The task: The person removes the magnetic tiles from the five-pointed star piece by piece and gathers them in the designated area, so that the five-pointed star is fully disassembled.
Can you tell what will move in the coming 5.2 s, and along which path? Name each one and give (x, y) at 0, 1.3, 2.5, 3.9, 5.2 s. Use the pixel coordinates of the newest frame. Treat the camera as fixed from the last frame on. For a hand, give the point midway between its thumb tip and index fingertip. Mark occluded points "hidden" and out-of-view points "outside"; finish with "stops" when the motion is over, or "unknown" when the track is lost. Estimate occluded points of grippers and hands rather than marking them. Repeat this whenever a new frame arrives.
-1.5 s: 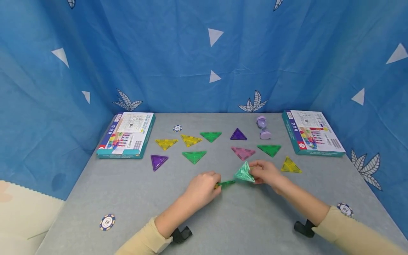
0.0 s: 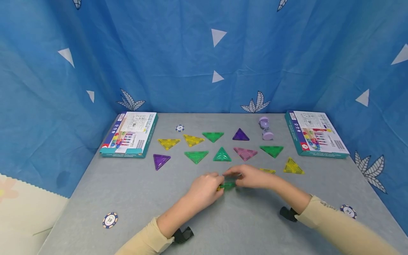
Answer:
yellow right-triangle magnetic tile: hidden hidden (206, 185) (146, 181) (146, 181)
yellow equilateral magnetic tile: hidden hidden (207, 185) (210, 182) (198, 175)
yellow right-triangle magnetic tile: hidden hidden (209, 185) (212, 184) (209, 175)
left hand: (222, 191) (212, 193) (202, 188) (174, 178) (190, 178)
right hand: (230, 180) (231, 174) (211, 188) (211, 190) (216, 177)

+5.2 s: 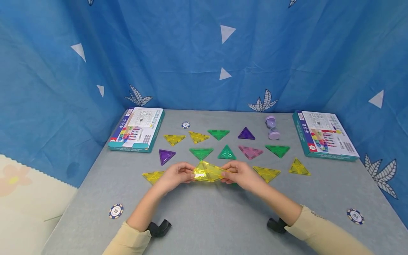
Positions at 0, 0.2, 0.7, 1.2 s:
yellow equilateral magnetic tile: (202, 172) (196, 171) (193, 174) (189, 174)
yellow right-triangle magnetic tile: (213, 173) (216, 171) (236, 171) (276, 174)
left hand: (195, 175) (190, 174) (188, 174) (185, 176)
right hand: (220, 174) (223, 173) (243, 173) (286, 175)

